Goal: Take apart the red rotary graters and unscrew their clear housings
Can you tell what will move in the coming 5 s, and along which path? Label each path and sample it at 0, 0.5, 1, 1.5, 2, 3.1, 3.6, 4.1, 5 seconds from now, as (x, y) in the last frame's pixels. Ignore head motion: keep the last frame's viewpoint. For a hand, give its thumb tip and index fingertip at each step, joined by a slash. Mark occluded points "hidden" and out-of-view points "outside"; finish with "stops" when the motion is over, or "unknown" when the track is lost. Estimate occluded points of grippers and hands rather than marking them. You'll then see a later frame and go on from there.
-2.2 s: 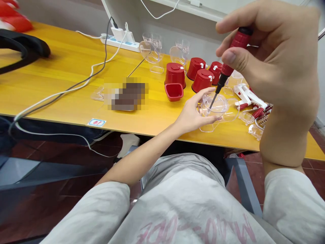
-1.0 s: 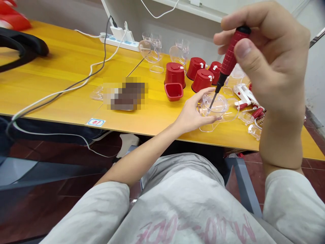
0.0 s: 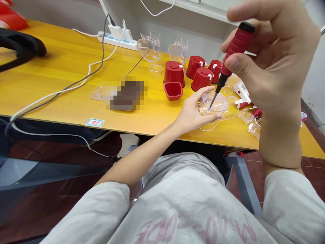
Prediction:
red-handled screwdriver: (230, 63) (233, 65) (233, 63) (236, 63) (234, 63) (232, 63) (237, 63) (234, 63) hidden
right hand: (224, 61)/(231, 9) (234, 71)/(250, 10) (235, 57)/(229, 6) (232, 52)/(231, 6) (219, 63)/(223, 17) (228, 64)/(213, 22) (221, 64)/(218, 28) (222, 72)/(217, 24) unknown

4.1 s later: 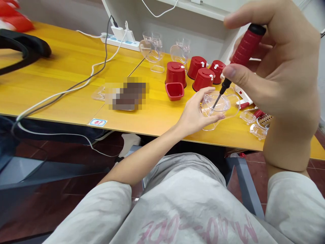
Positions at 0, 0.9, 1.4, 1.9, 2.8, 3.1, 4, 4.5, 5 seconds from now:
red-handled screwdriver: (237, 64) hidden hidden (291, 87) (273, 100) (271, 97) (269, 101) (312, 71) (268, 71)
clear plastic grater housing: (215, 108) (215, 108) (219, 107) (214, 112) (215, 114) (215, 114) (217, 113) stops
left hand: (228, 119)/(216, 90) (226, 122)/(216, 88) (226, 132)/(217, 84) (220, 121)/(231, 101) (224, 119)/(231, 107) (226, 120)/(232, 107) (228, 119)/(231, 106) (225, 124)/(231, 102) (226, 125)/(227, 102)

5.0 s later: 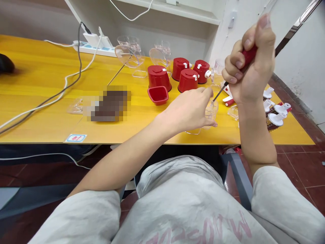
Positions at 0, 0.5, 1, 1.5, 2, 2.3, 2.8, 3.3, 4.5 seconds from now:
red-handled screwdriver: (239, 67) (232, 60) (233, 61) (227, 59) (224, 62) (225, 61) (231, 55) (252, 64) (239, 68)
right hand: outside/(247, 49) (220, 43)/(223, 41) (230, 41)/(234, 30) (224, 50)/(224, 21) (224, 57)/(216, 22) (225, 56)/(224, 16) (230, 61)/(249, 7) (255, 80)/(296, 6) (237, 70)/(257, 17)

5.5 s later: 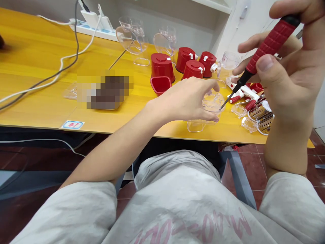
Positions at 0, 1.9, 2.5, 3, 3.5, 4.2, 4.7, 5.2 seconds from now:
red-handled screwdriver: (259, 60) hidden hidden (285, 76) (268, 79) (263, 80) (267, 82) (297, 67)
left hand: (215, 118)/(220, 92) (228, 104)/(225, 82) (177, 78)/(167, 83) (208, 96)/(204, 68) (220, 113)/(217, 98) (215, 113)/(218, 95) (215, 116)/(216, 98) (222, 113)/(217, 97)

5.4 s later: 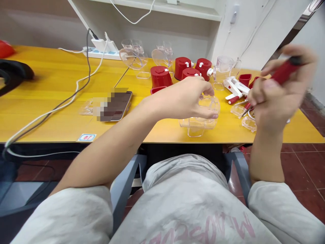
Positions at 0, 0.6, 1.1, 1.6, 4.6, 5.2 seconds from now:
red-handled screwdriver: (273, 83) (225, 114) (225, 114) (287, 62) hidden (211, 46)
clear plastic grater housing: (202, 115) (204, 109) stops
left hand: (216, 116)/(213, 99) (211, 114)/(217, 99) (210, 112)/(217, 97) (215, 117)/(222, 76) (217, 114)/(216, 79) (214, 117)/(218, 78)
right hand: (228, 97)/(237, 68) (200, 123)/(209, 101) (201, 121)/(209, 99) (285, 46)/(270, 38) unknown

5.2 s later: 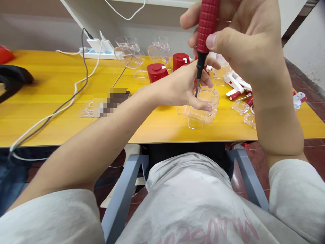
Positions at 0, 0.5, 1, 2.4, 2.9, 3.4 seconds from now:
red-handled screwdriver: (205, 35) (220, 25) (209, 29) (210, 31) (219, 31) (230, 30)
left hand: (213, 115)/(217, 73) (216, 111)/(216, 69) (213, 113)/(219, 65) (212, 112)/(221, 59) (212, 109)/(223, 62) (212, 109)/(215, 86)
right hand: (212, 46)/outside (224, 26)/outside (212, 31)/(205, 6) (221, 34)/outside unknown

